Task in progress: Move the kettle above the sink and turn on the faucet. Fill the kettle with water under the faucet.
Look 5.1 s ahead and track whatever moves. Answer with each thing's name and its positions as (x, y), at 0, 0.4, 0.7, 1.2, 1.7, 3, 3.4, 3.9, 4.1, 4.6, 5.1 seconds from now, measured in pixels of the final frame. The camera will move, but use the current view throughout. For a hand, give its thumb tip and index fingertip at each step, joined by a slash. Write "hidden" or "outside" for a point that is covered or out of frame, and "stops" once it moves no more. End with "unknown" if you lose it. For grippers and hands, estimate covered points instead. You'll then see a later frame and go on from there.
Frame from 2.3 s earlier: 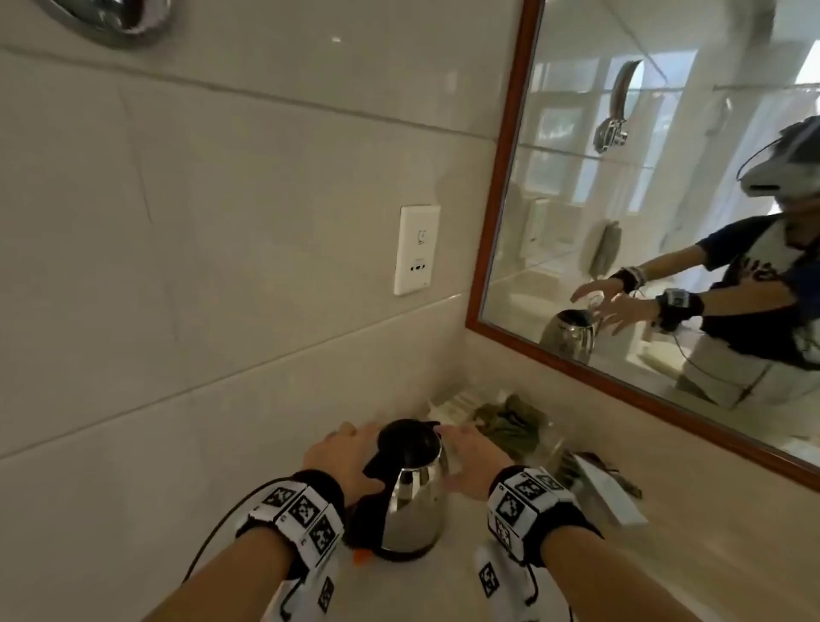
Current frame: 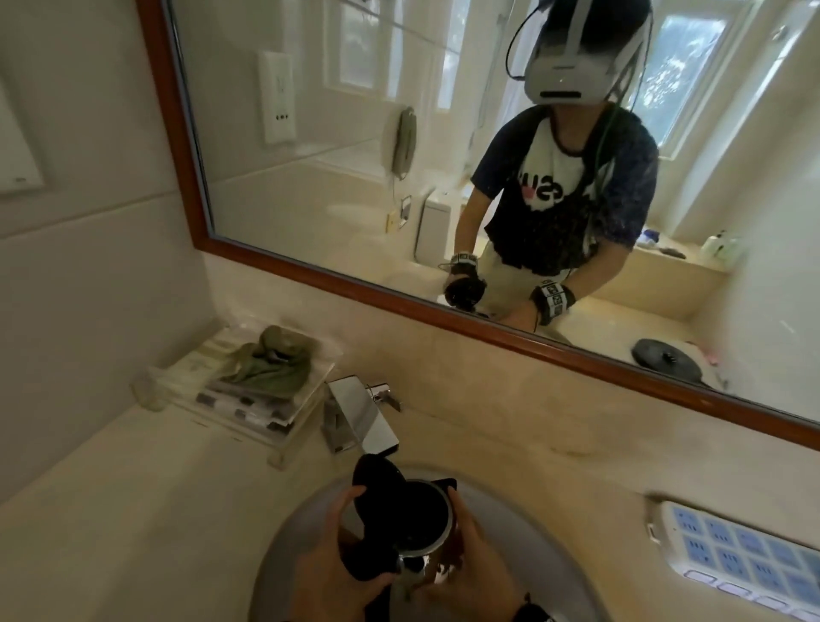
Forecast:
steel electric kettle with black lid: (413, 554) (408, 549) (401, 546) (390, 546) (386, 535) (395, 546) stops
left hand: (403, 574)/(367, 490) (392, 561)/(359, 490) (379, 562)/(341, 487) (366, 568)/(337, 482) (367, 563)/(326, 480) (372, 556)/(341, 478) stops

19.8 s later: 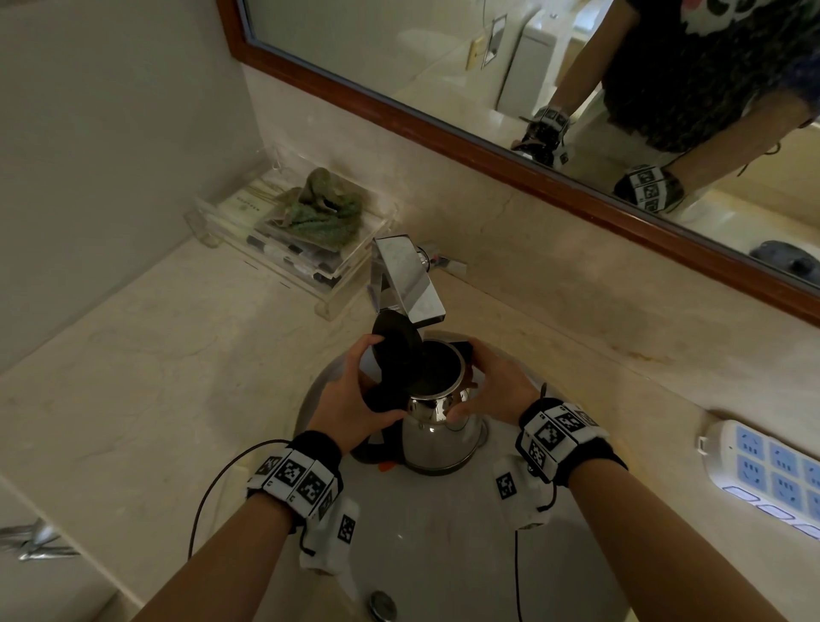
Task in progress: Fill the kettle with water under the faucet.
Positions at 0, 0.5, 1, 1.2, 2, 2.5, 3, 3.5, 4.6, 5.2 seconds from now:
right hand: (446, 415)/(458, 341) (445, 415)/(456, 342) (446, 417)/(458, 342) (446, 417)/(458, 344) (446, 418)/(457, 345) (447, 420)/(458, 345) (449, 418)/(459, 344) (448, 419)/(459, 344) (448, 417)/(457, 345) (478, 327)/(478, 280)

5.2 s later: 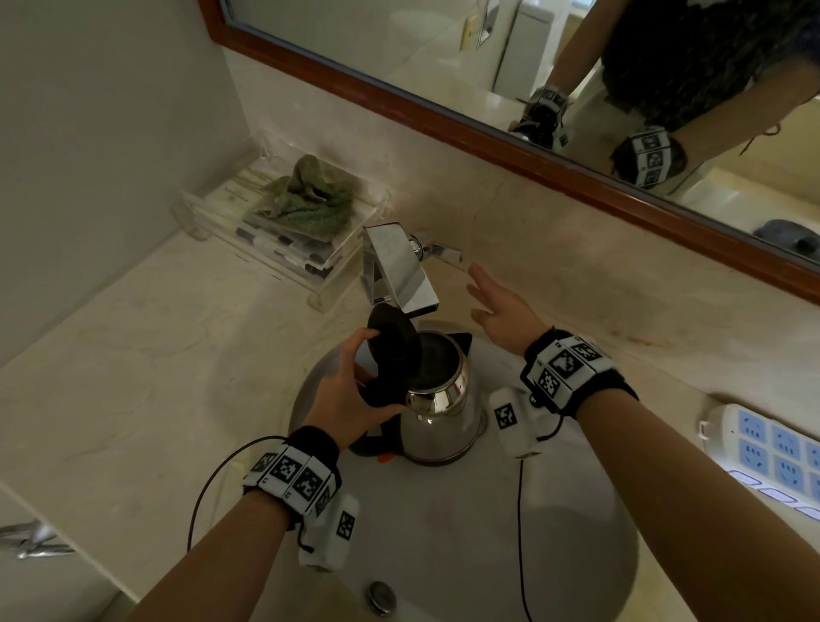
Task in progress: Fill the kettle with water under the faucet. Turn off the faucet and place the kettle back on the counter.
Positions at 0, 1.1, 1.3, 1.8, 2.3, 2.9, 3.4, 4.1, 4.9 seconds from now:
steel electric kettle with black lid: (429, 395) (426, 394) (428, 395) (429, 403) (428, 404) (473, 420) outside outside outside
left hand: (406, 404)/(383, 331) (403, 402)/(383, 333) (404, 403)/(385, 333) (407, 422)/(395, 345) (407, 430)/(419, 355) (460, 436)/(478, 349) outside outside outside
right hand: (473, 315)/(473, 267) (475, 312)/(451, 263) (448, 339)/(459, 288) (440, 413)/(455, 343) (438, 418)/(448, 349) (491, 442)/(516, 364) outside outside outside

